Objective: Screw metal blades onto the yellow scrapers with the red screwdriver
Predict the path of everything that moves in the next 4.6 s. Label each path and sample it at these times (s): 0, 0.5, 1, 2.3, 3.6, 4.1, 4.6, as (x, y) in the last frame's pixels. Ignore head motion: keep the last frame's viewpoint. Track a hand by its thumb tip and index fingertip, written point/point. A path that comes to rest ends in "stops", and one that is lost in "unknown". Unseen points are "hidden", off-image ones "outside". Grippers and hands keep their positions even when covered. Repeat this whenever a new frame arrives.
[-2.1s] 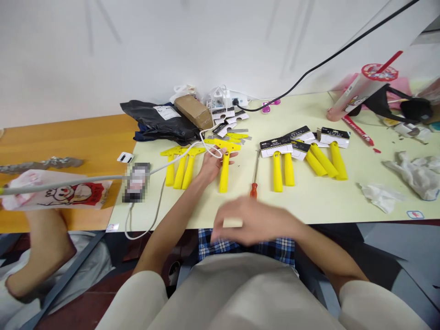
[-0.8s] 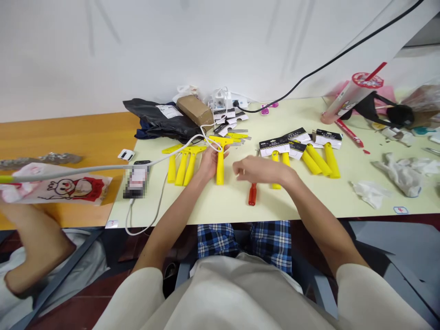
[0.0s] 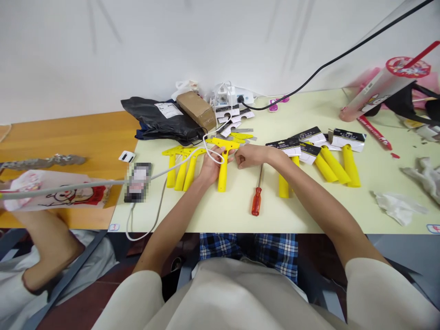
yellow scraper: (223, 164) (224, 165) (224, 166) (227, 172) (222, 167) stops
metal blade: hidden hidden hidden hidden (239, 131) (234, 137) (230, 145)
left hand: (227, 147)/(224, 147) (226, 146)/(223, 146) (228, 147)/(224, 147) (237, 156)/(238, 153) (228, 148)/(224, 149) stops
right hand: (242, 167)/(242, 167) (246, 163)/(246, 161) (246, 160)/(245, 162) (231, 149)/(232, 148) (243, 146)/(241, 147) (234, 138)/(236, 140) (232, 148)/(232, 148)

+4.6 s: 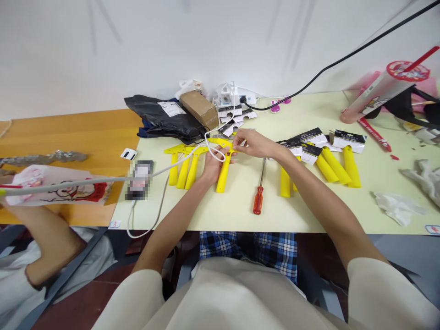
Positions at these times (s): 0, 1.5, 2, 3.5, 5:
left hand: (233, 147)/(229, 147) (239, 159)/(240, 150) (240, 155)/(239, 146) (240, 155)/(236, 144) (236, 151)/(230, 146)
right hand: (235, 147)/(235, 147) (235, 149)/(238, 151) (234, 141)/(240, 150) (254, 146)/(249, 148) (245, 140)/(241, 142)

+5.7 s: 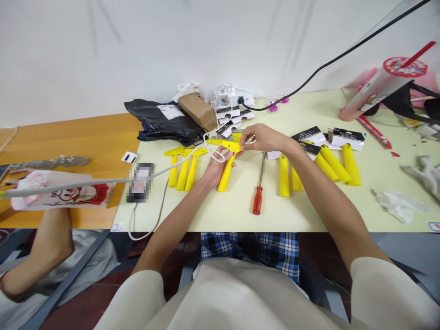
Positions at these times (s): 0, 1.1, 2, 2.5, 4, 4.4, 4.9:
red screwdriver: (260, 185) (260, 185) (260, 185) (260, 185) (255, 109) (254, 116) (255, 116)
right hand: (244, 148)/(242, 148) (246, 150)/(244, 148) (240, 155)/(247, 155) (245, 149)/(249, 148) (258, 111)/(258, 96) (253, 118)/(258, 108) (256, 116)/(265, 104)

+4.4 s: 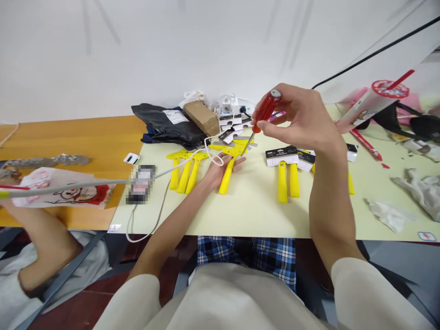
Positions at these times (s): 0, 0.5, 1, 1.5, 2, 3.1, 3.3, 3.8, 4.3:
yellow scraper: (229, 170) (231, 173) (230, 174) (230, 175) (229, 175) (218, 166) stops
red screwdriver: (257, 126) (259, 127) (254, 128) (253, 129) (253, 129) (249, 187) (250, 190) (247, 186) (247, 186)
yellow scraper with card sleeve: (282, 174) (282, 174) (282, 174) (282, 174) (282, 174) (282, 174) (282, 174) (278, 182) (289, 184)
yellow scraper with card sleeve: (294, 171) (294, 171) (294, 171) (294, 171) (294, 171) (294, 171) (294, 171) (292, 180) (308, 175)
left hand: (234, 157)/(228, 156) (239, 161)/(232, 157) (240, 163)/(235, 158) (241, 163)/(235, 159) (238, 156)/(234, 158) (217, 144)/(216, 148) stops
right hand: (257, 128)/(262, 120) (260, 126)/(268, 117) (251, 129)/(263, 119) (250, 129)/(263, 119) (252, 128)/(263, 118) (252, 213)/(242, 213) (254, 214)/(243, 213) (272, 174)/(261, 153) (302, 150)/(296, 135)

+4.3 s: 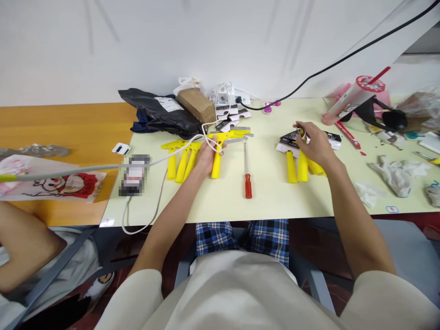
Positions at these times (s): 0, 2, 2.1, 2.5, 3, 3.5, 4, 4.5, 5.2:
yellow scraper with card sleeve: (290, 160) (290, 160) (290, 160) (290, 160) (290, 160) (304, 167) (315, 176) (319, 172) (320, 178)
yellow scraper with card sleeve: (302, 160) (301, 149) (301, 149) (302, 151) (303, 153) (304, 155) (297, 169) (302, 167) (309, 164)
right hand: (297, 138)/(292, 124) (238, 134)/(241, 136) unknown

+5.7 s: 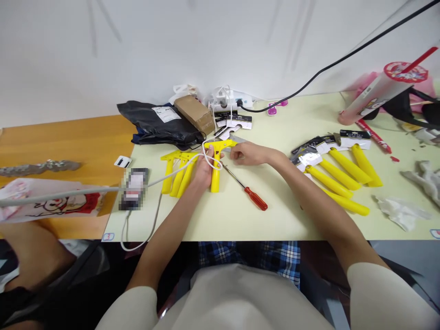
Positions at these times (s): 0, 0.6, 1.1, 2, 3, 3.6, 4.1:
yellow scraper: (217, 165) (215, 165) (218, 168) (226, 175) stops
metal blade: (229, 152) (224, 153) (234, 150) (226, 148) hidden (225, 146) (223, 144)
left hand: (216, 143)/(213, 148) (213, 140)/(213, 146) (222, 146)/(216, 151) (236, 157)/(229, 155) stops
right hand: (238, 163)/(234, 162) (229, 168)/(228, 171) (242, 150)/(240, 151) (229, 152)/(228, 156) (227, 151)/(227, 156) (228, 148)/(234, 153) (231, 143)/(225, 146)

